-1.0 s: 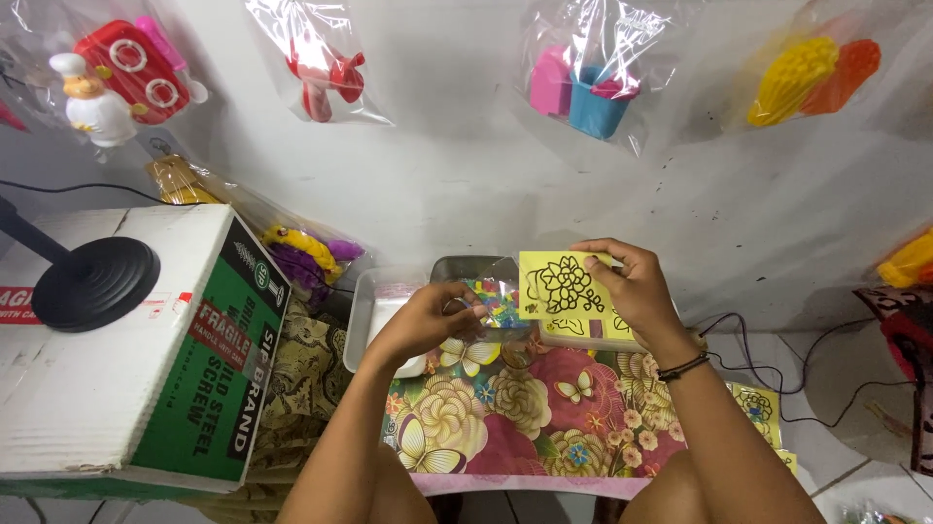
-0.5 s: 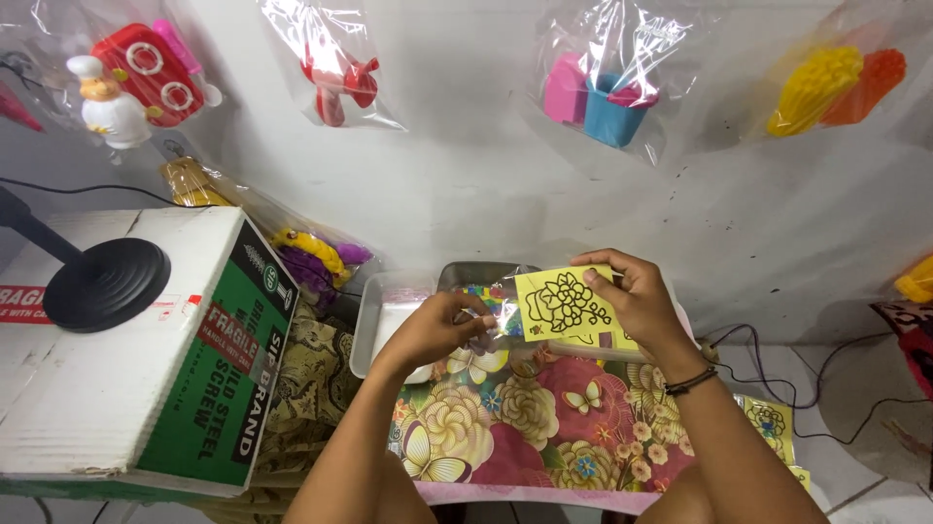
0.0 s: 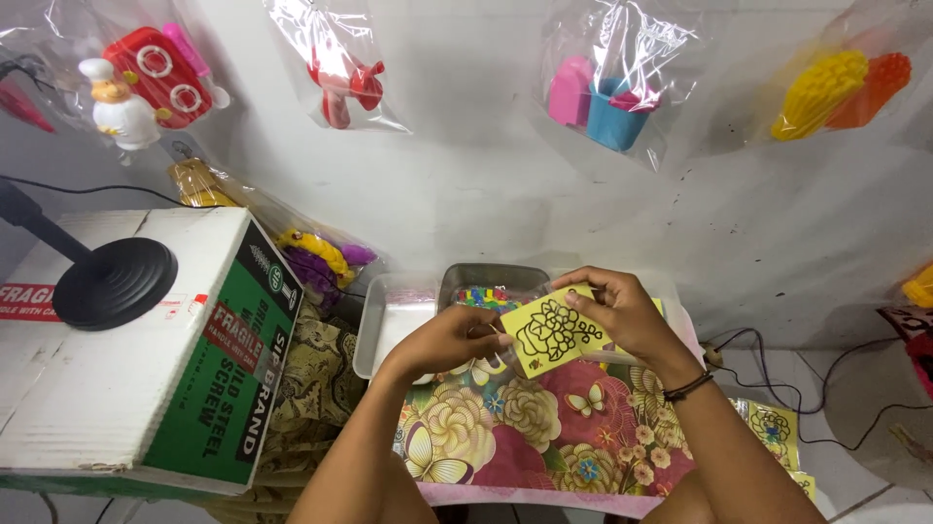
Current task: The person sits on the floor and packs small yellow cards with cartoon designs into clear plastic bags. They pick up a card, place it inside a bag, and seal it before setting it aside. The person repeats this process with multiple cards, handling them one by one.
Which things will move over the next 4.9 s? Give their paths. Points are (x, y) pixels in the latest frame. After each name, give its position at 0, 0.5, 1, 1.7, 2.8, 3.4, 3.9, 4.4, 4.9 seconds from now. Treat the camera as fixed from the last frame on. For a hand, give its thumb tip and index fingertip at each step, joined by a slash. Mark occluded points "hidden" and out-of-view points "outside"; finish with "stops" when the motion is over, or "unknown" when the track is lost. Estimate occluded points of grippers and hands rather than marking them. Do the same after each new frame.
yellow card with flower drawing: (554, 330) (549, 338) (528, 320) (514, 338) (478, 325) (476, 324) (480, 324) (478, 328) (492, 355)
small clear plastic bag: (513, 346) (538, 350) (530, 317) (519, 327) (492, 310) (491, 310) (493, 310) (493, 314) (501, 334)
left hand: (500, 340)/(506, 342) (506, 358)/(504, 367) (501, 328)/(505, 333) (498, 339)/(506, 333) (475, 322)/(473, 317) (472, 323)/(468, 317) (473, 324)/(470, 317) (474, 329)/(472, 315) (487, 338)/(495, 323)
right hand: (571, 298)/(555, 285) (557, 299)/(560, 276) (550, 316)/(543, 281) (550, 310)/(548, 307) (528, 367)/(519, 365) (531, 357)/(526, 354) (530, 345)/(527, 331) (563, 293)/(554, 283) (567, 297)/(561, 293)

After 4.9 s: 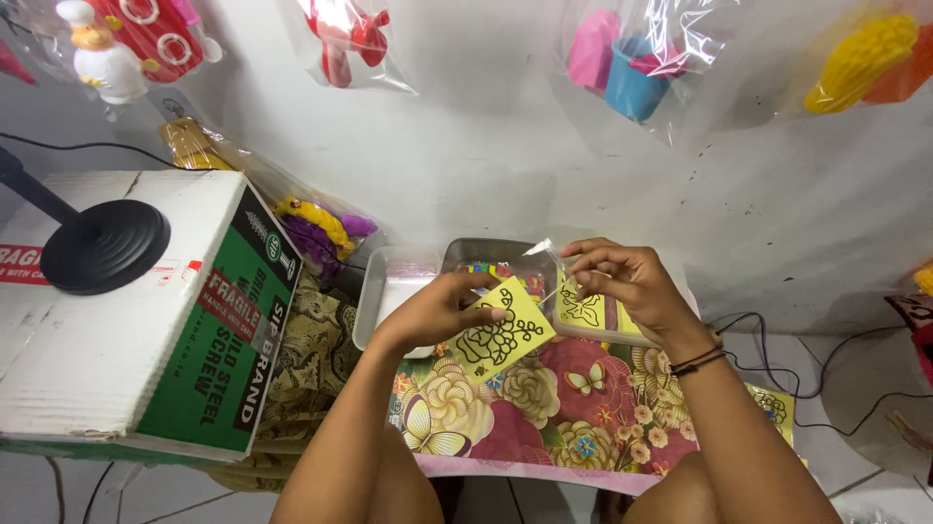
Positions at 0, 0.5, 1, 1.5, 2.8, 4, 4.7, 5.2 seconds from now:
yellow card with flower drawing: (500, 330) (499, 330) (499, 316) (495, 310) (465, 293) (466, 297) (478, 311) (491, 322)
small clear plastic bag: (510, 310) (509, 316) (507, 304) (503, 297) (482, 279) (485, 284) (495, 299) (502, 310)
pinch of small colorful beads: hidden hidden hidden hidden hidden (554, 273) (573, 267) (541, 293)
left hand: (496, 313)/(504, 298) (499, 308)/(508, 301) (494, 302)/(503, 291) (489, 293)/(496, 277) (462, 284)/(465, 271) (463, 289)/(466, 278) (475, 299)/(479, 290) (491, 307)/(496, 297)
right hand: (579, 274)/(573, 270) (553, 317)/(546, 306) (561, 287)/(553, 296) (593, 246)/(540, 281) (514, 297)/(547, 316) (551, 278)/(559, 269) (564, 274)/(565, 238) (542, 295)/(549, 245)

